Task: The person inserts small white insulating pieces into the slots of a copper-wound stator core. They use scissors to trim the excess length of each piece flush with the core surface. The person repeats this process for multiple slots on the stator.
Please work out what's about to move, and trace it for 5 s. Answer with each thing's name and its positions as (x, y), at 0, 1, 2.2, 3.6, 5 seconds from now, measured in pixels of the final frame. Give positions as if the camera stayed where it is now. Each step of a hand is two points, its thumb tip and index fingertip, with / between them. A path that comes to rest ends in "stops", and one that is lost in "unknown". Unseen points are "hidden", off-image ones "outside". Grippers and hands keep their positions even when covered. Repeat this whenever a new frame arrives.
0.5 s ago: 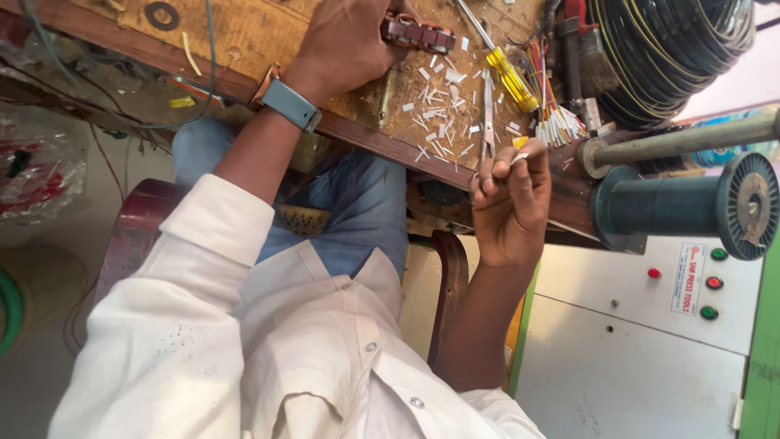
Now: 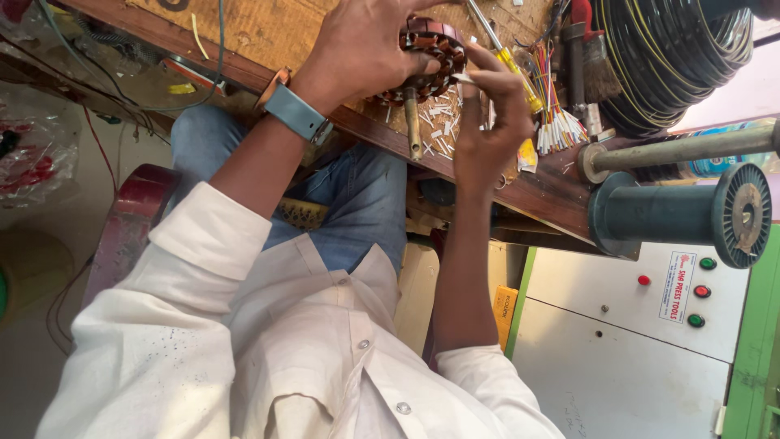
copper-wound stator with metal shaft: (420, 59) (417, 57) (421, 62) (424, 64) (420, 80)
small white insulating piece: (462, 77) (469, 25) (452, 38) (452, 53) (437, 87)
left hand: (441, 62)/(440, 3) (434, 48)/(439, 7) (444, 47)/(448, 24) (445, 61)/(444, 36) (430, 105)/(434, 52)
right hand: (465, 77)/(472, 75) (472, 26)/(475, 26) (461, 44)/(464, 34) (470, 56)/(466, 54) (433, 94)/(454, 52)

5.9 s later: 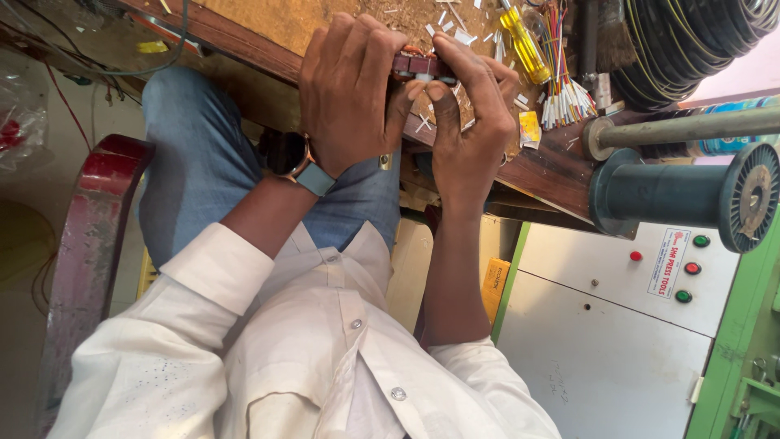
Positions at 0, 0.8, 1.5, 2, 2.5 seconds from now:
copper-wound stator with metal shaft: (412, 66) (404, 74) (415, 7) outside outside
left hand: (422, 81)/(398, 40) (405, 97)/(396, 53) (398, 18)/outside outside outside
right hand: (420, 80)/(442, 41) (419, 91)/(431, 56) (483, 91)/(494, 48) (530, 128)/(522, 122) (531, 131)/(522, 126)

